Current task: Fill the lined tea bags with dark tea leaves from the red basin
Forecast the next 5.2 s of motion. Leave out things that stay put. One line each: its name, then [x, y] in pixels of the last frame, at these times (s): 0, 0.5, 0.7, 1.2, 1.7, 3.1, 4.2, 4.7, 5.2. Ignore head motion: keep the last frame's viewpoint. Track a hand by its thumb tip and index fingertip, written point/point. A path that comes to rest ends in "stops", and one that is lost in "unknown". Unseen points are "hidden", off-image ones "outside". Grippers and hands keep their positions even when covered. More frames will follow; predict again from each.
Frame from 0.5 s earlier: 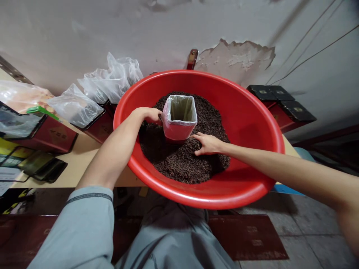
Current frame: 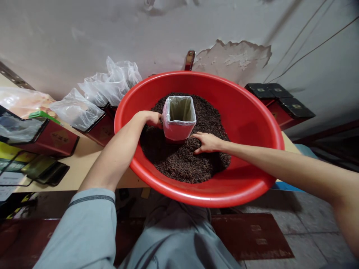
handful of dark tea leaves: hidden hidden [208, 124] [192, 86] [180, 107] hidden [182, 104] [190, 124] [196, 139]
right hand: [193, 152]/[189, 136] [200, 144]/[191, 131] [206, 132]/[200, 121] [185, 102]/[180, 87] [177, 100]/[171, 94] unknown

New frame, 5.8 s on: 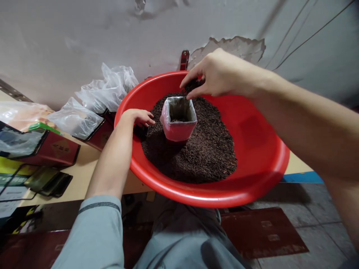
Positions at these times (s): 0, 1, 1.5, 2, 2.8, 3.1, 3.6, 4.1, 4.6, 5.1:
handful of dark tea leaves: [192, 86] [188, 87] [184, 95] [180, 106] [180, 99] [183, 101] [181, 109] [213, 121] [203, 123] [192, 90]
left hand: [155, 124]/[154, 117] [156, 125]/[155, 117] [156, 124]/[155, 117] [157, 125]/[156, 118] [158, 127]/[157, 119] [158, 129]/[160, 123] [162, 133]/[163, 128] [159, 131]/[160, 125] [158, 131]/[160, 124] [159, 133]/[161, 127]
right hand: [189, 96]/[181, 88] [182, 92]/[175, 97] [185, 95]/[170, 103] [181, 102]/[171, 109] [176, 100]/[169, 104] [183, 99]/[173, 106] [176, 105]/[171, 104] [213, 125]/[208, 116] [206, 126]/[201, 123] [184, 95]/[181, 91]

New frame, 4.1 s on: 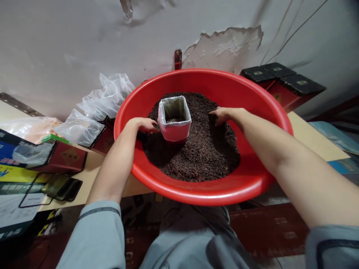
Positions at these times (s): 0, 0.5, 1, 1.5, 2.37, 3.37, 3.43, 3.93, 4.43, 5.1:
handful of dark tea leaves: [213, 118] [202, 121] [183, 90] [174, 110] [173, 113] [195, 108] [195, 103] [182, 100] [188, 94] [199, 126]
right hand: [213, 122]/[208, 113] [205, 124]/[201, 121] [175, 97]/[172, 93] [170, 109]/[165, 109] [173, 116]/[167, 116] [195, 114]/[194, 109] [192, 108]/[192, 103] [176, 106]/[170, 103] [181, 98]/[175, 96] [204, 131]/[200, 126]

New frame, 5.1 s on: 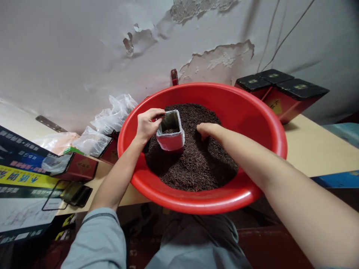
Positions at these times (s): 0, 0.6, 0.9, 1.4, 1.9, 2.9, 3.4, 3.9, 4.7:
handful of dark tea leaves: [199, 134] [192, 125] [183, 98] [173, 112] [174, 113] [164, 117] [171, 124] [203, 136] [171, 111]
left hand: [163, 117]/[167, 114] [161, 114]/[167, 122] [160, 112]/[165, 120] [159, 151]/[160, 143] [165, 142]/[163, 139] [164, 118]/[168, 113] [169, 123]/[173, 120] [170, 127]/[171, 123] [168, 123]/[167, 118]
right hand: [204, 140]/[200, 135] [195, 127]/[192, 126] [174, 103]/[171, 98] [167, 115]/[162, 113] [168, 116]/[163, 114] [181, 108]/[182, 105] [205, 142]/[202, 136] [201, 140]/[199, 136] [164, 113]/[161, 114]

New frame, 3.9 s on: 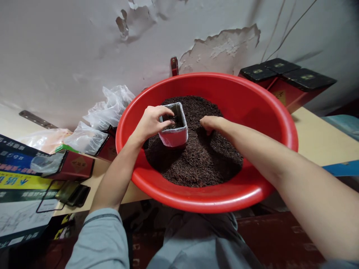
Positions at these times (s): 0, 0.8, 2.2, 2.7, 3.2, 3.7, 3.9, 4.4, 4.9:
handful of dark tea leaves: [204, 130] [175, 102] [175, 106] [187, 124] [193, 134] [190, 119] [191, 95] [171, 99] [170, 102]
left hand: [173, 121]/[174, 117] [170, 116]/[170, 111] [169, 111]/[169, 111] [151, 122]/[153, 113] [161, 152]/[170, 143] unknown
right hand: [203, 134]/[201, 130] [168, 105]/[164, 106] [167, 109]/[168, 110] [184, 104]/[180, 96] [197, 145]/[188, 131] [192, 123]/[187, 121] [187, 100]/[182, 97] [166, 103]/[164, 96] [164, 100]/[166, 95]

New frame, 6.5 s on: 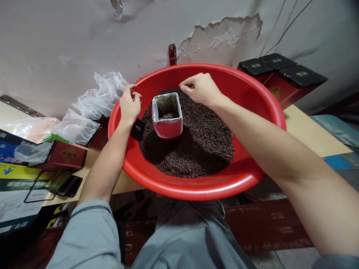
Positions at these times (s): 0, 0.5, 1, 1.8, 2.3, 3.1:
handful of dark tea leaves: hidden [187, 128] [187, 122] [164, 98] [167, 100] [166, 103]
right hand: [180, 92]/[177, 90] [189, 139]/[182, 126] [190, 130]/[186, 125] [162, 101]/[162, 96] [167, 104]/[162, 100] [164, 102]/[162, 101]

